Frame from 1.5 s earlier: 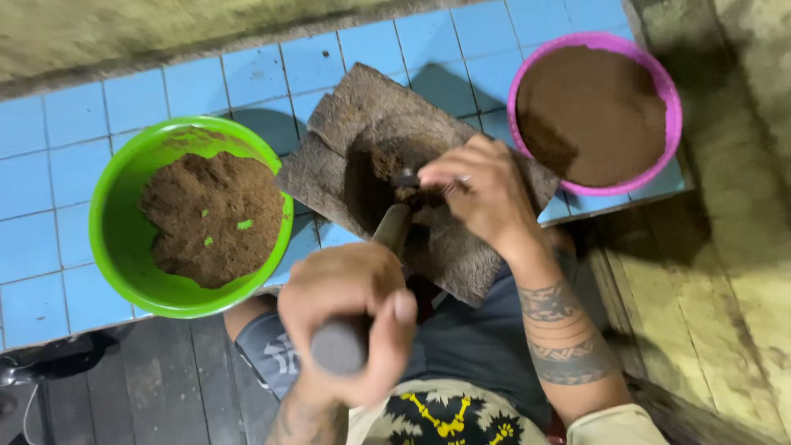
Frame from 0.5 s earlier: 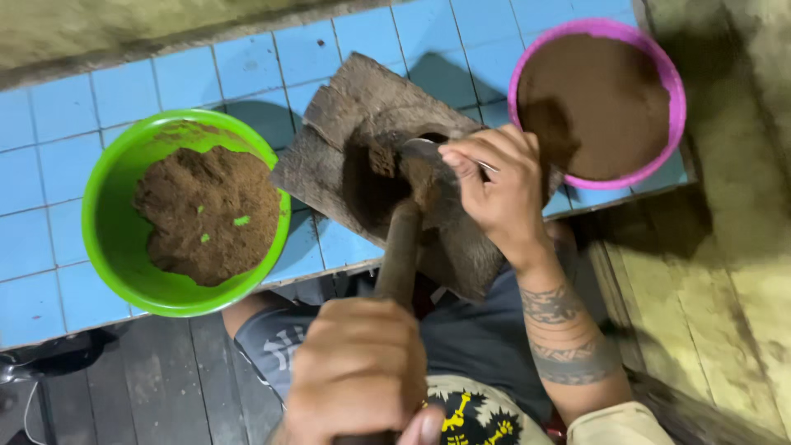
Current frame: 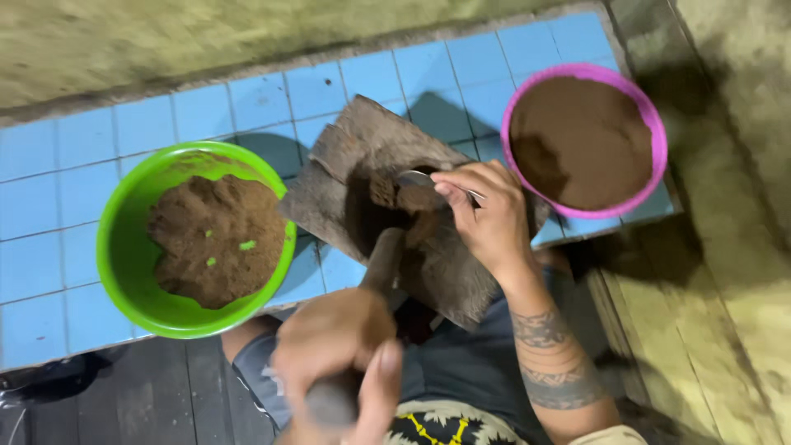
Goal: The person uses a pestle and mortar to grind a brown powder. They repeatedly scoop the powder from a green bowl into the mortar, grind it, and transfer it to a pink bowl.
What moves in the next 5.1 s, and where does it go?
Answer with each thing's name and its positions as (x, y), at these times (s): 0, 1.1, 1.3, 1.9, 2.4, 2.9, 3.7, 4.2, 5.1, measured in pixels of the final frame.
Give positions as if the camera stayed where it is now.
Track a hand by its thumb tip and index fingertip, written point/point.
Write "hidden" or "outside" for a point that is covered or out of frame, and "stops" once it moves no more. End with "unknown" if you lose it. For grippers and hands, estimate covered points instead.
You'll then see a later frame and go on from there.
dark wooden pestle: (368, 303) (393, 266) (392, 269) (391, 272) (390, 270) (391, 268) (392, 270) (391, 279) (390, 295)
metal spoon: (445, 187) (415, 191) (417, 178) (456, 184) (442, 194) (434, 200) (439, 194) (447, 205) (464, 172)
left hand: (401, 341)/(389, 391) (415, 287)/(393, 319) (417, 287)/(393, 318) (418, 291)/(395, 322) (417, 290)/(398, 319) (418, 288)/(397, 317) (417, 289)/(398, 321) (420, 304)/(393, 332) (418, 314)/(380, 358)
right hand: (439, 180)/(431, 180) (401, 186)/(401, 188) (412, 176)/(411, 171) (451, 181)/(447, 180) (436, 199)/(419, 186) (425, 203)/(411, 196) (430, 189)/(427, 188) (433, 196)/(432, 201) (457, 175)/(452, 164)

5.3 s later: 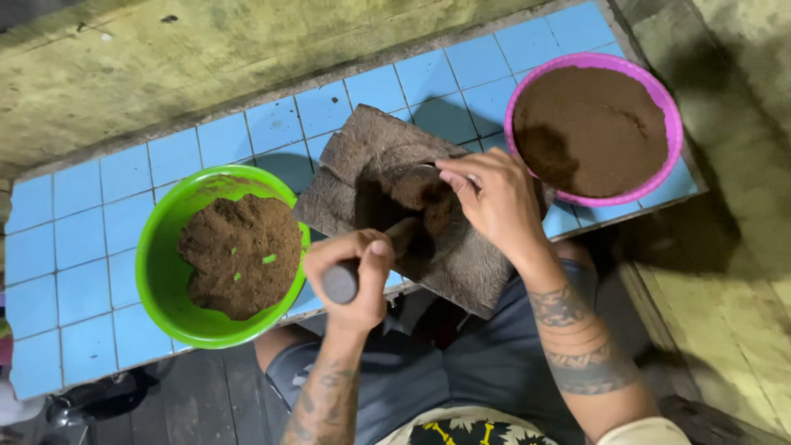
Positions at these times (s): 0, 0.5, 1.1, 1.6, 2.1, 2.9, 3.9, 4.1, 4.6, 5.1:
dark wooden pestle: (377, 251) (381, 261) (374, 284) (375, 289) (379, 300) (402, 260) stops
metal spoon: (454, 174) (454, 177) (457, 180) (442, 208) (440, 193) (453, 192) (412, 212) (412, 213) (370, 213) (330, 230)
left hand: (381, 238)/(372, 282) (395, 255)/(376, 303) (388, 303)/(367, 350) (389, 330)/(372, 364) (415, 364)/(387, 387) (431, 283)/(416, 316) (421, 215)/(417, 209) (421, 216)/(418, 207) (336, 217)/(333, 218) (278, 245)/(275, 246)
right hand: (446, 172)/(437, 169) (447, 173)/(443, 170) (444, 176)/(444, 174) (423, 201)/(426, 209) (429, 190)/(425, 190) (437, 186)/(431, 182) (433, 205)/(419, 208) (429, 206)/(419, 209) (435, 263)/(424, 243) (398, 281)/(385, 266)

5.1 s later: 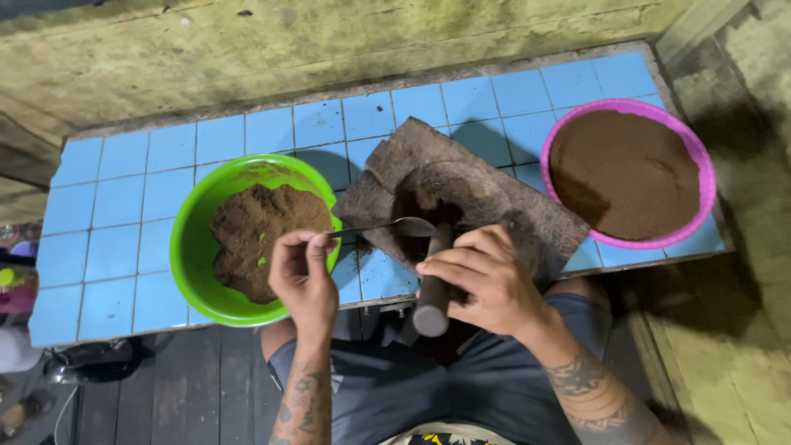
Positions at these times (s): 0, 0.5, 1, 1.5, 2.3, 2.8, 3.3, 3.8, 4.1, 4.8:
dark wooden pestle: (436, 268) (463, 229) (485, 219) (497, 206) (511, 196) (513, 196) stops
metal spoon: (368, 229) (253, 259) (234, 275) (258, 264) (268, 249) (253, 244) (223, 223) (382, 194) (395, 210) (221, 230)
left hand: (319, 234)/(316, 236) (190, 288)/(190, 293) (205, 275)/(203, 280) (238, 263)/(244, 263) (235, 248)/(247, 248) (202, 254)/(214, 253) (172, 229)/(184, 231) (345, 195)/(354, 197) (387, 217)/(393, 214) (180, 248)/(189, 242)
right hand: (432, 285)/(423, 268) (455, 230)/(464, 211) (476, 223)/(483, 206) (494, 201)/(500, 185) (514, 184)/(520, 176) (516, 184)/(522, 175) (515, 186)/(522, 177) (509, 190)/(520, 178) (511, 189)/(521, 177) (520, 181)/(523, 173)

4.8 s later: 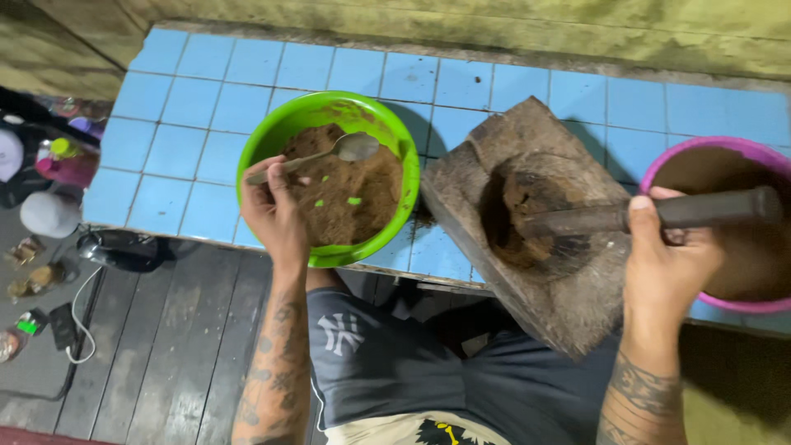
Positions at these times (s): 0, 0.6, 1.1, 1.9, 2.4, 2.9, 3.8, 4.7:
metal spoon: (314, 158) (328, 169) (332, 182) (336, 187) (321, 182) (515, 183) (290, 158) (330, 186)
left hand: (271, 165)/(279, 161) (310, 165)/(320, 165) (315, 175)/(323, 177) (292, 183)/(302, 184) (269, 171)/(284, 172) (516, 197)/(527, 190) (264, 157)/(271, 150) (302, 180)/(313, 180)
right hand: (645, 200)/(651, 192) (644, 203)/(652, 196) (647, 201)/(651, 196) (646, 201)/(651, 197) (643, 201)/(648, 195) (628, 209)/(645, 199) (640, 201)/(646, 194) (642, 199)/(647, 192)

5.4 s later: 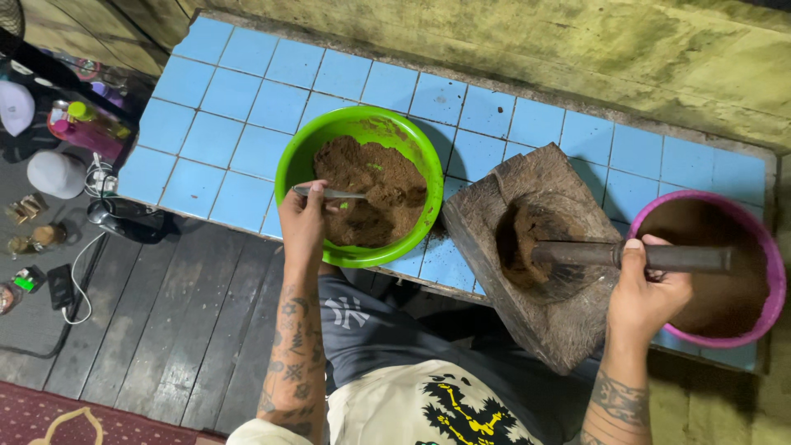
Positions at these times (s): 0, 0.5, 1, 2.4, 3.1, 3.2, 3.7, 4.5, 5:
metal spoon: (351, 195) (384, 162) (548, 223) (349, 197) (358, 210) (360, 211) (356, 197) (535, 229) (477, 194)
left hand: (318, 183)/(328, 184) (349, 141)/(362, 147) (559, 226)/(565, 224) (336, 200)/(345, 195) (337, 198)/(343, 202) (332, 198)/(338, 202) (318, 189)/(324, 188) (528, 237)/(539, 233) (436, 192)/(444, 182)

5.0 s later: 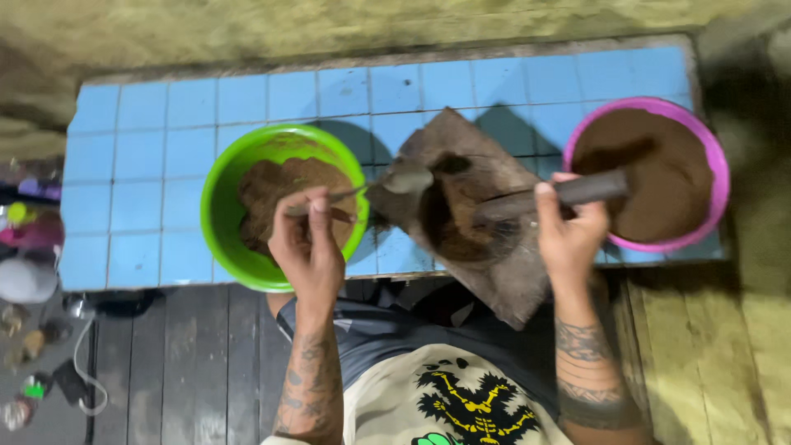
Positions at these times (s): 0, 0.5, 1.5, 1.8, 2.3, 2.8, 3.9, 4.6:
dark wooden pestle: (546, 198) (551, 196) (549, 197) (550, 196) (549, 204) (467, 219) (471, 249) (458, 249)
metal spoon: (361, 190) (236, 222) (263, 219) (275, 212) (473, 178) (479, 180) (524, 190) (526, 219)
left hand: (317, 202)/(324, 190) (229, 229)/(235, 217) (226, 223)/(241, 218) (229, 216)/(246, 211) (471, 179)/(475, 177) (486, 190)/(488, 175) (493, 244)/(484, 267) (479, 251)/(459, 271)
right hand: (542, 190)/(552, 181) (557, 182)/(562, 175) (555, 182)/(559, 176) (551, 183)/(559, 175) (526, 210)/(546, 181) (464, 232)/(477, 209) (513, 190)/(534, 197) (516, 208)/(517, 205)

